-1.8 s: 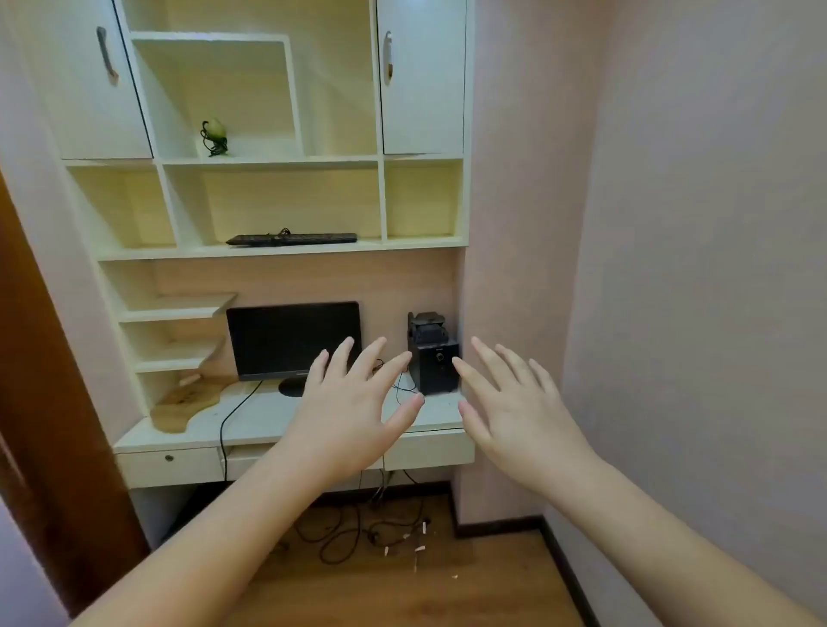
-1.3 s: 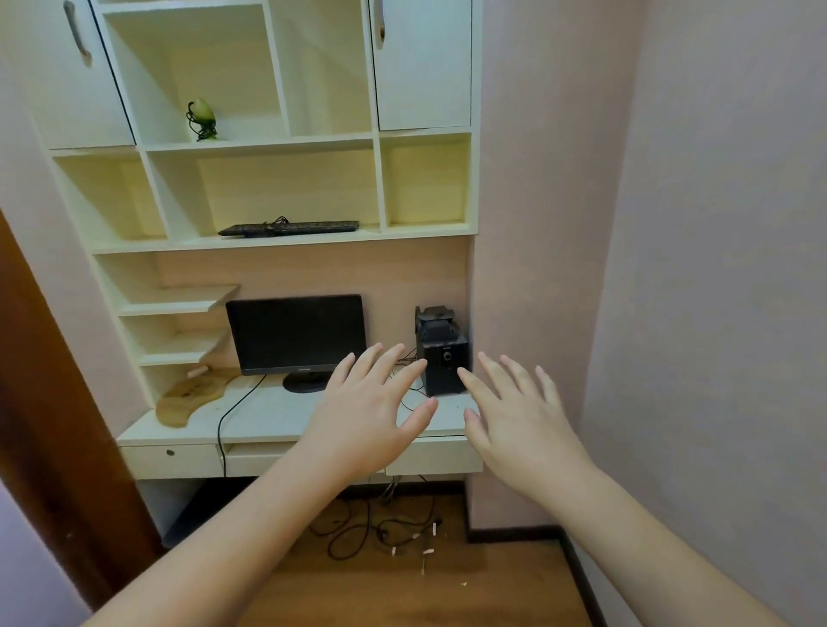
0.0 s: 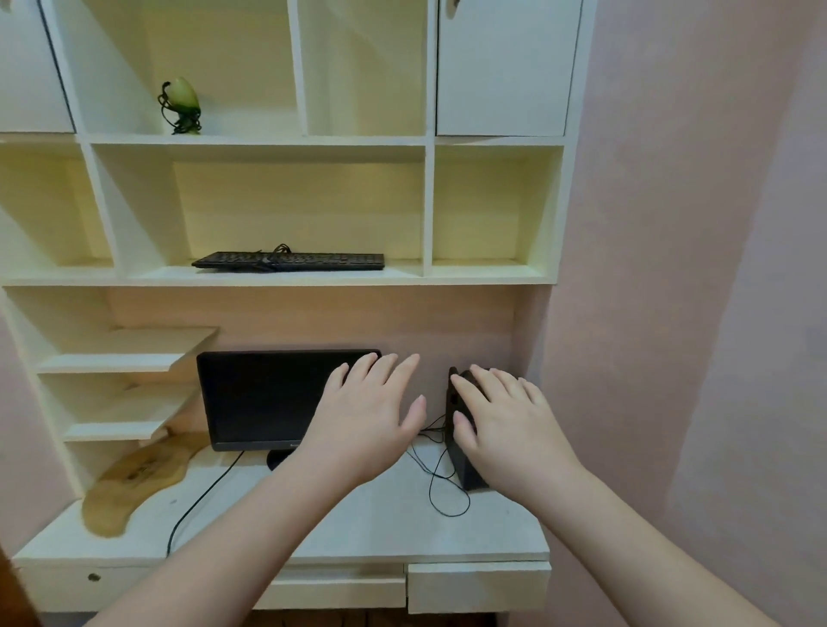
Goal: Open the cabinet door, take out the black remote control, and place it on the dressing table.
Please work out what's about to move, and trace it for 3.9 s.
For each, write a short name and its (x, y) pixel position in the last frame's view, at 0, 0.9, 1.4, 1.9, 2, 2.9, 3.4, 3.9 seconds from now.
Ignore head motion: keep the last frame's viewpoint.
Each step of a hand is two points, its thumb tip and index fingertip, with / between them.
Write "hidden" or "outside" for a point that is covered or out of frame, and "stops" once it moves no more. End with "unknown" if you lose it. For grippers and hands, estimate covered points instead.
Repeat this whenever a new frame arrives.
white cabinet door with metal handle: (507, 62) (507, 62) (507, 62) (507, 62) (507, 62) outside outside outside
left hand: (421, 391)/(416, 346) (462, 206)/(461, 181) (420, 141)/(425, 113) (428, 98)/(425, 53) (432, 97)/(427, 52) (461, 94)/(453, 89) (464, 89)/(455, 97) (499, 81)/(492, 74)
right hand: (455, 408)/(454, 367) (481, 208)/(481, 194) (442, 110)/(446, 90) (457, 23)/outside (460, 14)/outside outside (445, 34)/outside (474, 11)/outside

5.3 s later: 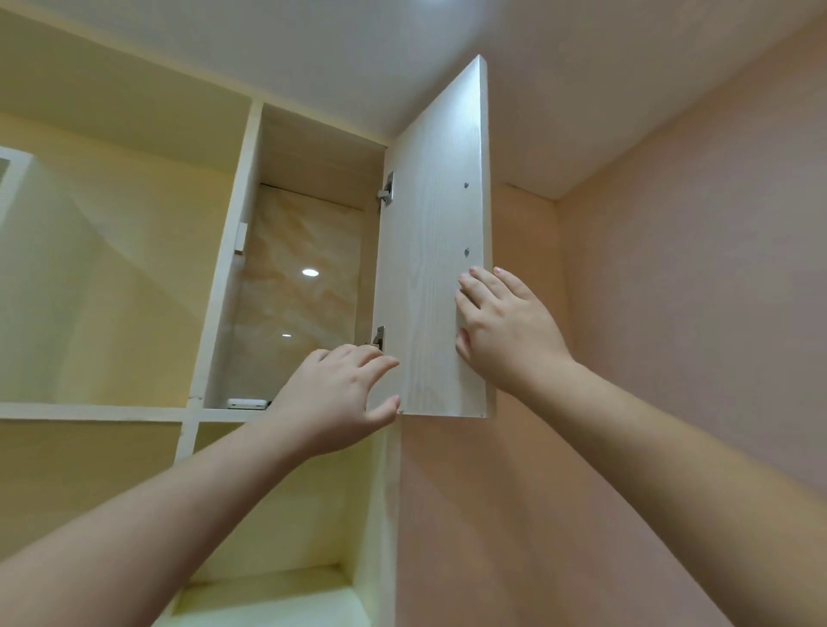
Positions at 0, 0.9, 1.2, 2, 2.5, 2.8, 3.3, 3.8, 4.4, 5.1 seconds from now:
white cabinet door with metal handle: (432, 252) (452, 296) stops
black remote control: hidden (285, 405) (285, 405) (285, 405) (289, 401) (291, 399) (295, 396) (291, 391) (293, 371) (276, 369)
left hand: (400, 391)/(400, 350) (279, 422)/(287, 378) (248, 424)/(260, 372) (281, 388)/(296, 365) (309, 404)/(284, 403) (302, 405)/(282, 398) (287, 403)/(283, 369) (283, 396)/(280, 362) (281, 389)/(280, 359) (257, 401)/(261, 347)
right hand: (458, 322)/(459, 283) (353, 387)/(351, 372) (318, 383)/(310, 362) (344, 383)/(316, 362) (333, 381)/(315, 360) (331, 374)/(320, 372) (331, 384)/(325, 378) (316, 380)/(316, 389) (319, 349)/(317, 364) (329, 336)/(319, 344)

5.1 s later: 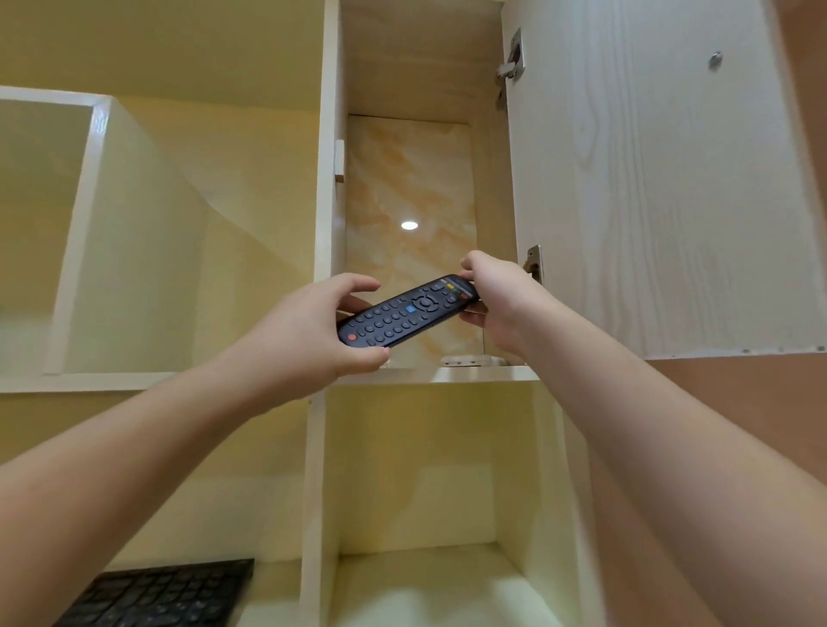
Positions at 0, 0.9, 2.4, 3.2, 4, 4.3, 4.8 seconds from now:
black remote control: (407, 312) (425, 567) hidden hidden hidden hidden hidden
left hand: (393, 353)/(386, 284) outside/(356, 529) unknown
right hand: (464, 266)/(451, 279) (622, 574)/(595, 518) unknown

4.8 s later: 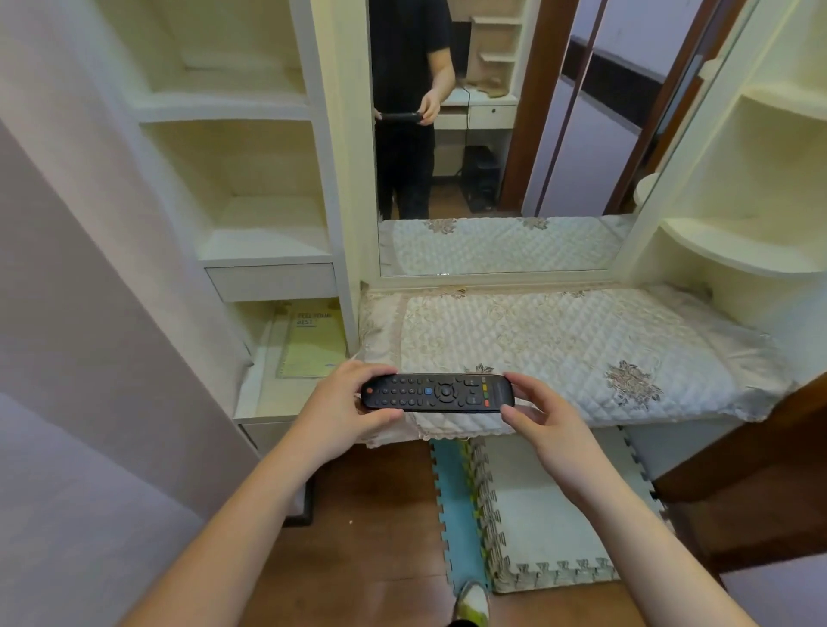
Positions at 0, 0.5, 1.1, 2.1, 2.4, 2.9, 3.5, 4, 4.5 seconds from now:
black remote control: (437, 393) (454, 344) (441, 334) (439, 324) (437, 320) stops
left hand: (400, 410)/(398, 368) (434, 350)/(429, 319) (421, 335)/(415, 315) (411, 314)/(408, 304) (412, 310)/(405, 303) (410, 313)/(403, 308) (413, 309)/(404, 309) (411, 316)/(407, 314) (407, 332)/(397, 319)
right hand: (503, 406)/(502, 374) (509, 345)/(507, 322) (484, 328)/(480, 313) (478, 314)/(476, 310) (476, 309)/(474, 307) (483, 315)/(475, 305) (479, 310)/(475, 306) (475, 301)/(471, 301) (442, 319)/(436, 307)

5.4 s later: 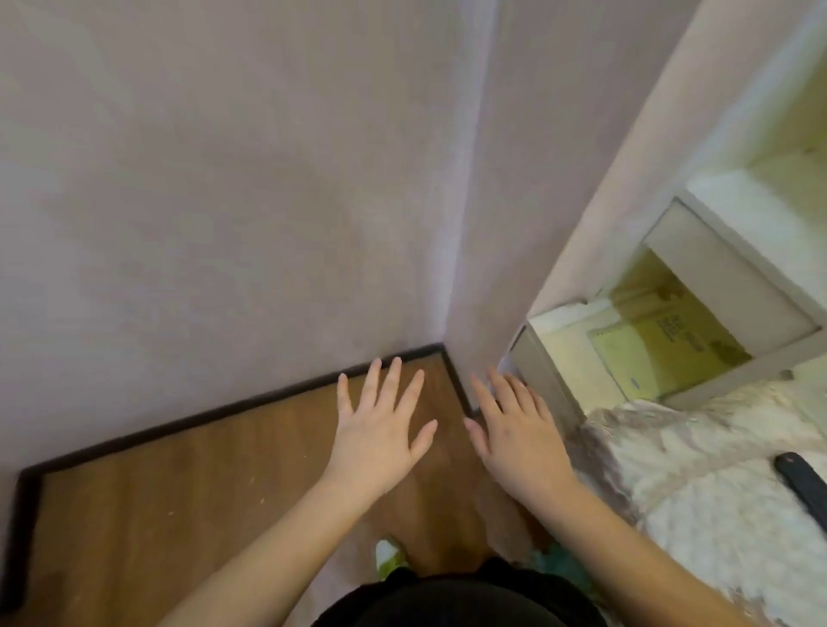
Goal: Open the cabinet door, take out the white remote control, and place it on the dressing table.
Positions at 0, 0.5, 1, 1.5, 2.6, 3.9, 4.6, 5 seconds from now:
left hand: (432, 420)/(416, 372) (214, 431)/(191, 396) (90, 500)/(33, 489) outside unknown
right hand: (467, 418)/(478, 379) (284, 412)/(277, 371) (152, 450)/(122, 422) outside unknown

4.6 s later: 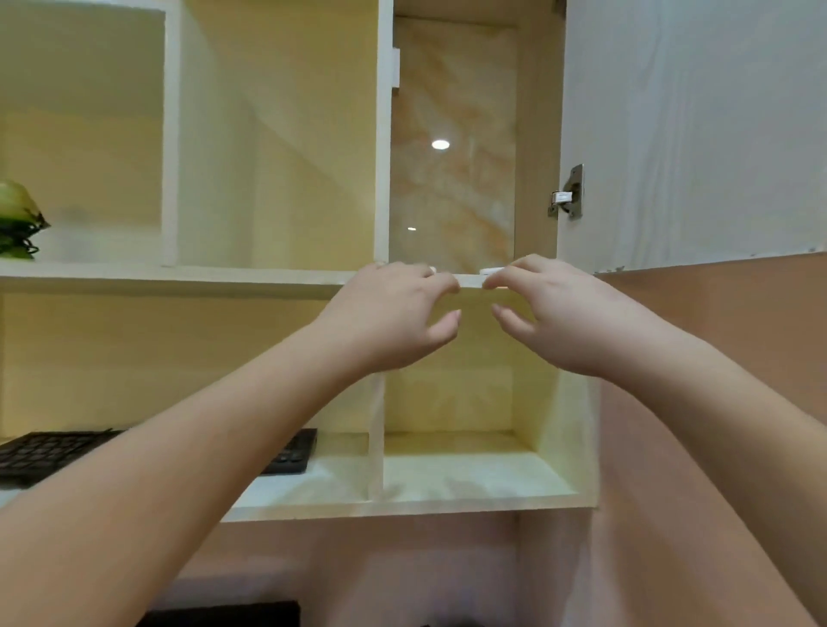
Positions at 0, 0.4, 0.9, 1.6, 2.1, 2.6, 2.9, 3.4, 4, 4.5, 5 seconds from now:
white remote control with red face: (421, 268) (421, 268) hidden hidden hidden (446, 242) (453, 229) (411, 252) (420, 395) outside hidden
left hand: (462, 307)/(459, 283) (452, 262)/(451, 240) (454, 264)/(418, 268) (456, 268)/(416, 265) (448, 260)/(426, 247) (465, 256)/(441, 205) (468, 245)/(438, 161) (407, 278)/(387, 224) (385, 449)/(390, 363) outside unknown
right hand: (489, 301)/(480, 278) (491, 250)/(475, 236) (496, 240)/(461, 226) (469, 248)/(438, 246) (458, 264)/(445, 266) (467, 232)/(453, 234) (486, 219)/(466, 216) (464, 238)/(448, 237) (508, 386)/(498, 362) outside unknown

